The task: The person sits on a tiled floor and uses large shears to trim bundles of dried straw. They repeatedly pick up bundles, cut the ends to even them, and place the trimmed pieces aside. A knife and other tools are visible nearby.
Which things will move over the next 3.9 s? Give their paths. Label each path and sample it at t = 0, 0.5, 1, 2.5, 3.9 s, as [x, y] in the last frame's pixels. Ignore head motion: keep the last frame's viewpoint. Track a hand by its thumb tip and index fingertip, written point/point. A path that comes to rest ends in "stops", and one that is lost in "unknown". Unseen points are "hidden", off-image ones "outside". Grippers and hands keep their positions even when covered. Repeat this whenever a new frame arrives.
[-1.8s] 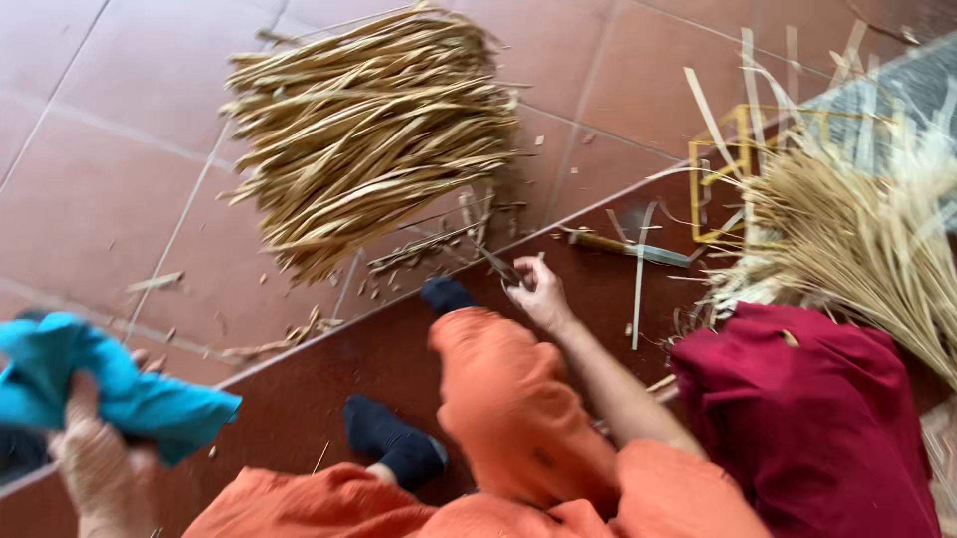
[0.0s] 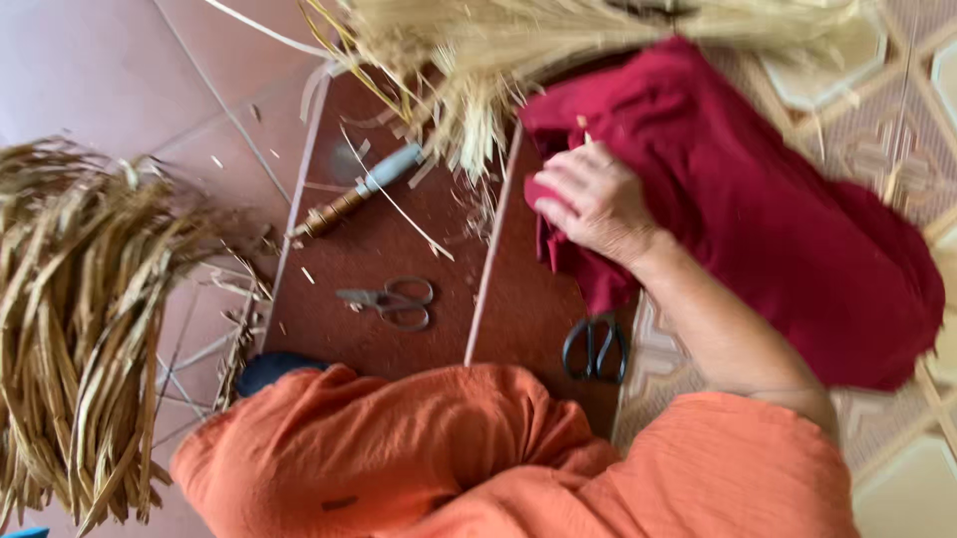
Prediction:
blue cloth: hidden outside [164, 374] [360, 136] [381, 30]
large black-handled shears: [595, 341] [588, 341] [569, 348] [350, 94] [258, 266]
dark red cloth: [733, 224] [697, 232] [697, 232] [697, 232] hidden
right hand: [545, 207]/[552, 191] [588, 352]/[606, 337] [583, 370]/[583, 335] [376, 141]/[381, 86] [343, 172]/[322, 229]

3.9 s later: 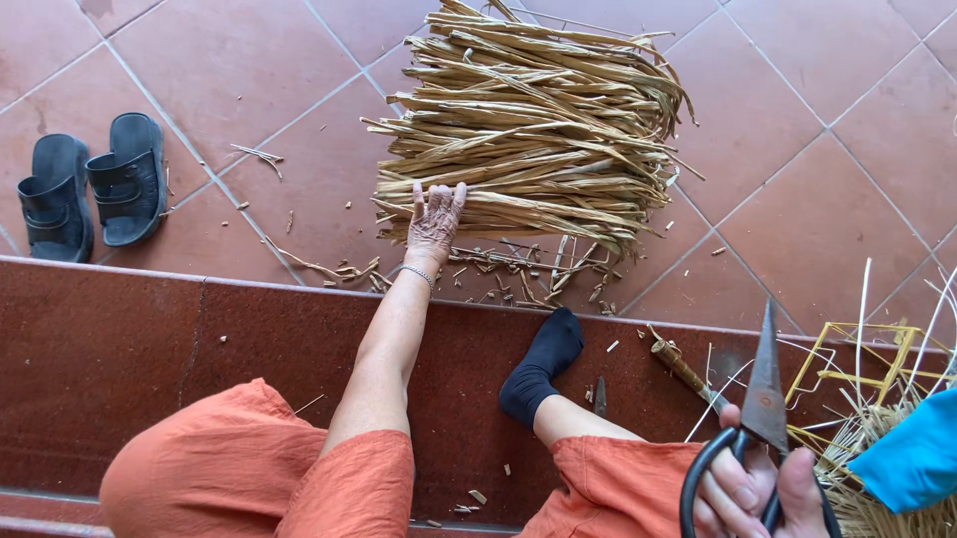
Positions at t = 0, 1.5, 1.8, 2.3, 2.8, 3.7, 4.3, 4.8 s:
large black-handled shears: [760, 433] [757, 443] [747, 441] [742, 448] [725, 424] [707, 424] [512, 402] [330, 395]
handful of dried straw: [501, 212] [498, 205] [501, 190] [498, 198] [499, 199] [465, 109] outside [184, 446]
left hand: [444, 215]/[462, 174] [455, 201]/[459, 190] [466, 187]/[470, 174] [440, 205]/[453, 182] [454, 185]/[459, 173] [404, 196]/[407, 186] [150, 305]/[182, 301] [261, 388]/[289, 358]
right hand: [813, 458]/[722, 413] [783, 471]/[712, 417] [756, 451]/[693, 404] [755, 445]/[694, 401] [745, 452]/[688, 406] [701, 378]/[650, 329] [506, 370]/[512, 319] [363, 423]/[365, 333]

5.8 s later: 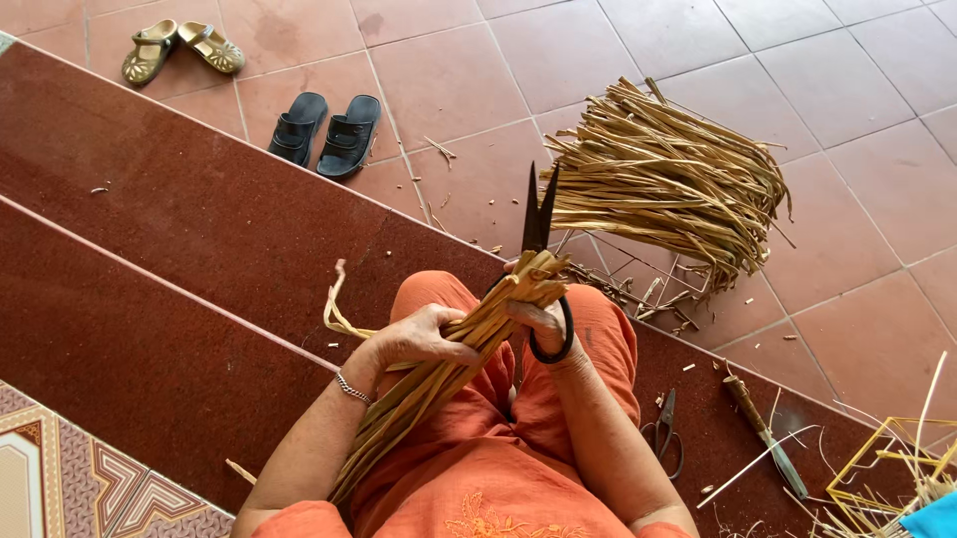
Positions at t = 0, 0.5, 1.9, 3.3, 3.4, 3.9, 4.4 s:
large black-handled shears: [538, 262] [577, 253] [508, 323] [506, 324] [505, 325] [507, 326] [499, 327]
handful of dried straw: [437, 366] [409, 361] [395, 362] [397, 364] [396, 364] [408, 364] [399, 367]
left hand: [477, 359]/[482, 343] [450, 345]/[456, 329] [432, 314]/[432, 296] [427, 314]/[427, 314] [426, 315]/[426, 315] [450, 329]/[448, 316] [434, 326]/[437, 321]
right hand: [509, 304]/[510, 269] [570, 269]/[560, 243] [513, 341]/[499, 311] [512, 340]/[497, 307] [511, 339]/[497, 306] [515, 335]/[495, 309] [509, 336]/[484, 311]

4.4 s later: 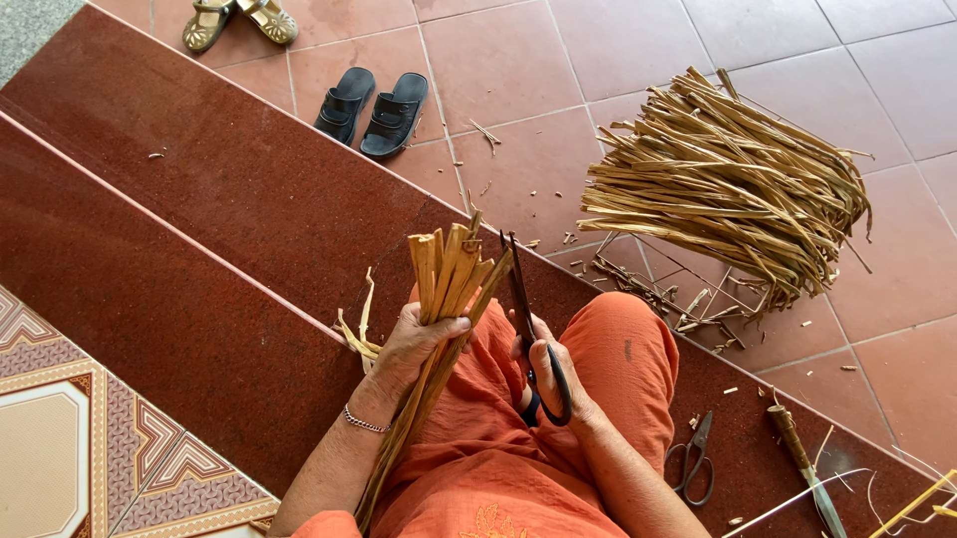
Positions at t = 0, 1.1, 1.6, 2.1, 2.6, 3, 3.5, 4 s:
left hand: [464, 321]/[468, 316] [472, 318]/[477, 313] [452, 301]/[469, 301] [461, 313]/[462, 298] [458, 316]/[462, 306] [466, 323]/[469, 302] [466, 323]/[470, 301] [455, 312]/[460, 305]
right hand: [541, 340]/[516, 309] [533, 358]/[512, 325] [532, 346]/[517, 314] [540, 339]/[514, 306] [529, 331]/[505, 308] [524, 332]/[515, 304] [522, 331]/[512, 309] [537, 334]/[516, 319]

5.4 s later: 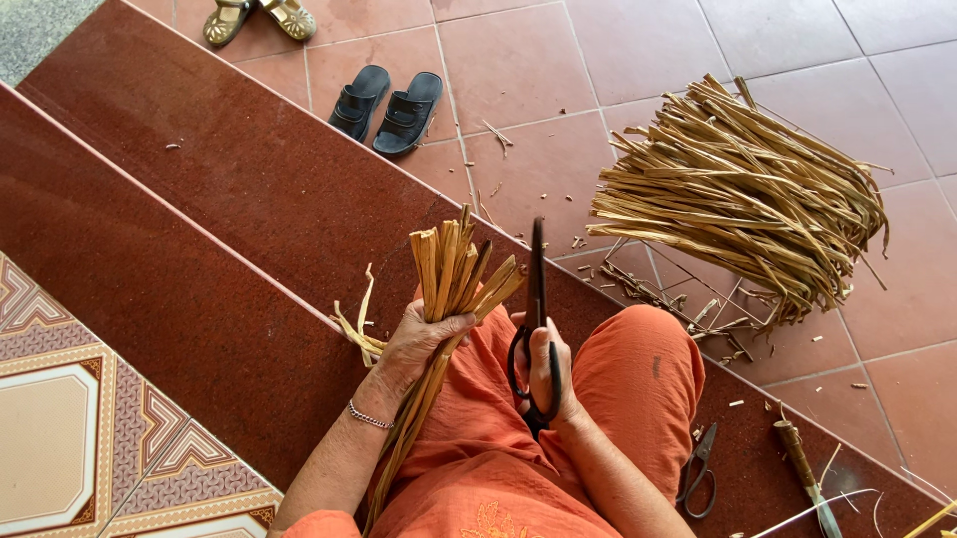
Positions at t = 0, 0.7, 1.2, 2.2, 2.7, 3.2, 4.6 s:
large black-handled shears: [538, 326] [510, 331] [508, 332] [508, 331] [546, 322] [538, 316] [532, 325]
handful of dried straw: [428, 359] [420, 359] [426, 359] [428, 360] [379, 366] [177, 423] [322, 430]
left hand: [468, 318]/[473, 309] [457, 309]/[460, 305] [462, 305]/[464, 305] [465, 310]/[465, 304] [424, 319]/[430, 318] [245, 351]/[232, 358] [370, 358]/[374, 357]
right hand: [543, 330]/[518, 321] [510, 341]/[496, 326] [511, 343]/[502, 314] [510, 338]/[497, 337] [556, 325]/[522, 319] [549, 318]/[520, 313] [535, 325]/[517, 322]

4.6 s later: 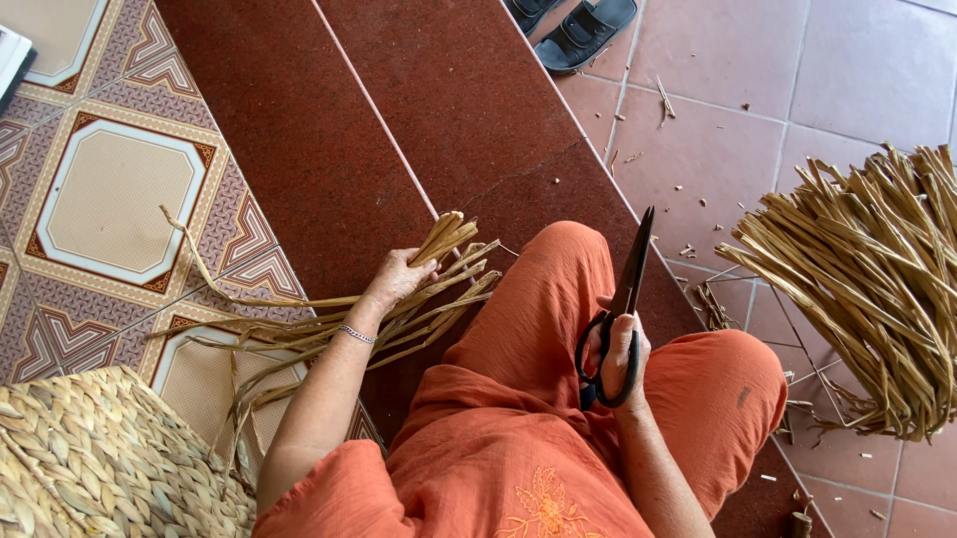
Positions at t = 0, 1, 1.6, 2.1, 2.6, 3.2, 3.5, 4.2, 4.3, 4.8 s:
large black-handled shears: [621, 314] [531, 315] [520, 302] [521, 303] [564, 298] [553, 306] stops
handful of dried straw: [366, 306] [388, 305] [395, 315] [393, 315] [384, 308] [374, 299] [375, 309] [418, 308] [422, 308] [430, 313]
left hand: [435, 263]/[438, 264] [444, 257]/[449, 265] [455, 274]/[457, 286] [451, 273]/[450, 285] [448, 273]/[441, 262] [430, 258]/[425, 248] [454, 286]/[439, 277] [479, 265]/[483, 268] [483, 268]/[488, 270] [493, 277]/[496, 281]
right hand: [629, 317]/[602, 302] [535, 319]/[525, 297] [525, 305]/[503, 301] [532, 308]/[503, 291] [589, 297]/[538, 291] [572, 303]/[528, 300] [576, 304]/[531, 301] [553, 315]/[537, 285] [555, 317]/[544, 286] [557, 314]/[539, 302]

